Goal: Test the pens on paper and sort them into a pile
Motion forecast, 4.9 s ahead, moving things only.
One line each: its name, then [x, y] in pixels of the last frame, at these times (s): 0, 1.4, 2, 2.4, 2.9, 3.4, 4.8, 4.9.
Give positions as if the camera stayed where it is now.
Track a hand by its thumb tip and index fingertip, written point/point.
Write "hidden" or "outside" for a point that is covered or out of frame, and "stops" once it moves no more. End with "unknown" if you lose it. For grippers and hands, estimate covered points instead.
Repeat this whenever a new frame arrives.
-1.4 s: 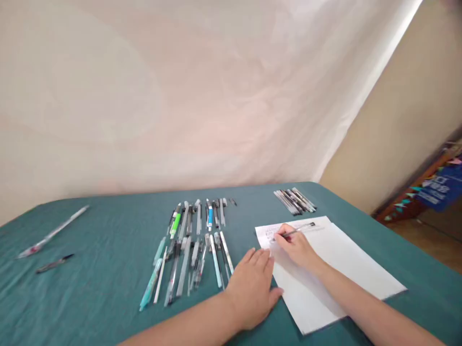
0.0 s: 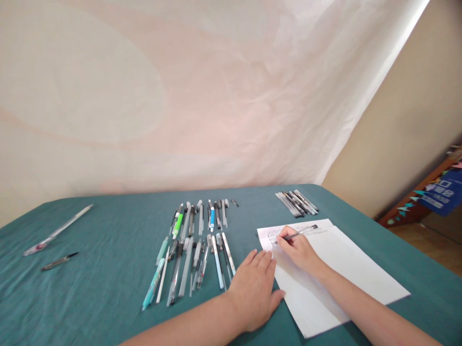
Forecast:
clear pen with black grip: [297, 234] [258, 214] [235, 207] [248, 222] [242, 232] [264, 223] [255, 221] [254, 222]
dark pen cap: [236, 203] [236, 203] [239, 209] [242, 215] [234, 221] [230, 219] [234, 224] [235, 225]
left hand: [289, 292]/[280, 262] [254, 258]/[254, 255] [242, 232]/[238, 244] [236, 226]/[237, 220] [230, 217]/[228, 218] [226, 215]/[225, 218] [243, 225]/[244, 224] [246, 228]/[245, 224]
right hand: [279, 238]/[281, 243] [247, 213]/[247, 207] [239, 205]/[238, 197] [248, 218]/[251, 209] [241, 228]/[244, 217] [248, 224]/[249, 223] [267, 205]/[264, 219] [268, 206]/[263, 219]

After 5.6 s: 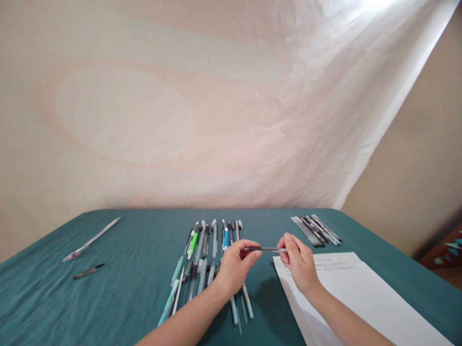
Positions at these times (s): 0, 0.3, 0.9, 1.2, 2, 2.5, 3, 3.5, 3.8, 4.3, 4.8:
clear pen with black grip: [271, 249] [270, 247] [264, 250] [287, 226] [300, 227] hidden hidden hidden hidden hidden hidden
dark pen cap: [250, 249] [250, 246] [242, 245] [276, 214] [293, 220] hidden hidden hidden hidden hidden hidden
frosted white pen: [237, 232] [237, 232] [237, 232] [237, 232] [237, 232] [237, 232] [237, 232] [233, 232] [234, 232] [250, 236] [241, 248]
left hand: [262, 253]/[261, 248] [260, 251]/[260, 245] [253, 249]/[247, 234] [253, 252]/[249, 235] [256, 271]/[259, 274] [256, 274]/[258, 276] [255, 279]/[257, 272] [255, 278]/[256, 273] [255, 279]/[256, 274] [259, 251]/[250, 242] [252, 239]/[250, 247]
right hand: [286, 237]/[279, 250] [285, 236]/[278, 249] [278, 256]/[277, 260] [297, 236]/[302, 246] [310, 240]/[313, 241] [295, 237]/[295, 237] [238, 238]/[241, 239] [242, 242]/[246, 250] [245, 246]/[247, 249] [256, 251]/[261, 253] [256, 274]/[259, 277]

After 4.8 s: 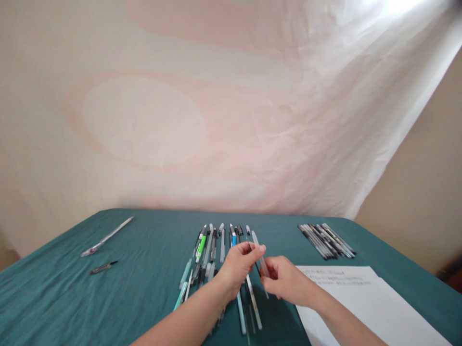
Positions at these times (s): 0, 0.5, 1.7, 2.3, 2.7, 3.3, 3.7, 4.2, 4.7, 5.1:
frosted white pen: [260, 255] [222, 224] [249, 242] [256, 250] [251, 251] [253, 254] [254, 249] [258, 251] stops
black ink refill: [266, 289] [258, 254] [271, 251] hidden hidden hidden hidden hidden hidden hidden
left hand: [263, 245]/[260, 253] [221, 217]/[222, 222] [243, 234]/[244, 239] [249, 247]/[254, 249] [247, 247]/[253, 250] [248, 248]/[254, 251] [249, 246]/[250, 247] [251, 247]/[251, 248] stops
right hand: [266, 282]/[270, 285] [275, 272]/[273, 270] [283, 258]/[281, 260] [262, 244]/[255, 238] [254, 241]/[247, 233] [265, 248]/[260, 251] [285, 249]/[279, 246] [281, 254]/[274, 247] [280, 255]/[273, 248] [280, 254]/[276, 255]

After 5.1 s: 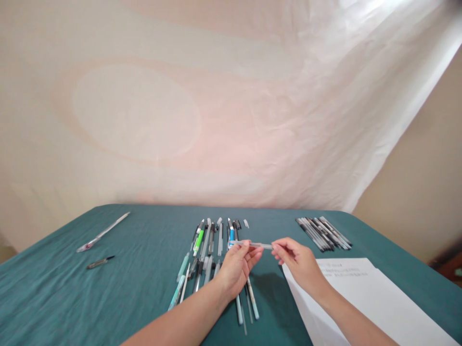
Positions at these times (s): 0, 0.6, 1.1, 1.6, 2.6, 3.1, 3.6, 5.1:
right hand: [276, 248]/[272, 249] [277, 248]/[270, 245] [278, 244]/[274, 253] [277, 249]/[272, 249] [276, 252]/[278, 258] [279, 250]/[279, 259] stops

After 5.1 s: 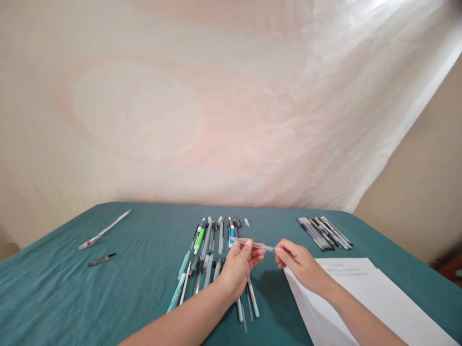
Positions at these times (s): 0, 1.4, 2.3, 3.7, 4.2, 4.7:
frosted white pen: [256, 245] [305, 233] [334, 276] stops
small black pen end plug: hidden [317, 223] [359, 279] [357, 274] stops
left hand: [252, 241]/[252, 244] [310, 332]/[310, 301] [315, 339]/[308, 305] [313, 337]/[308, 304] unknown
right hand: [278, 249]/[279, 261] [293, 244]/[292, 254] [311, 274]/[309, 273] [313, 272]/[317, 280] stops

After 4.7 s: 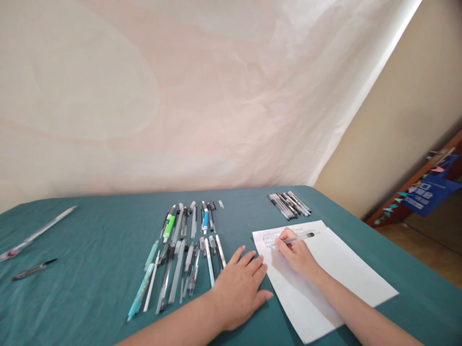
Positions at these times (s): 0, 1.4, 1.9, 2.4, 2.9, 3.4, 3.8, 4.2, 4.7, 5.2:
frosted white pen: [293, 239] [225, 203] [239, 220] [259, 243] [263, 242] [261, 244] [264, 243] [264, 248] [264, 247] [238, 225]
translucent pen cap: [221, 205] [218, 205] [226, 220] [239, 235] [227, 228] [233, 233] [236, 230] [236, 232] [237, 231] [216, 219]
small black pen end plug: [311, 235] hidden [243, 228] [271, 268] [292, 255] [285, 253] [290, 255] [288, 261] [287, 262] hidden
left hand: [274, 296]/[272, 269] [257, 274]/[247, 257] [255, 270]/[246, 260] [238, 238]/[240, 237] [224, 224]/[225, 227] [229, 226]/[231, 230] [233, 230]/[236, 226] [237, 234]/[239, 228] [240, 235]/[238, 227] [215, 217]/[213, 217]
right hand: [279, 241]/[282, 246] [221, 204]/[220, 201] [229, 221]/[231, 220] [240, 241]/[246, 240] [261, 234]/[247, 236] [251, 236]/[246, 239] [254, 234]/[246, 235] [251, 236]/[244, 239] [252, 236]/[243, 240] [256, 227]/[254, 230]

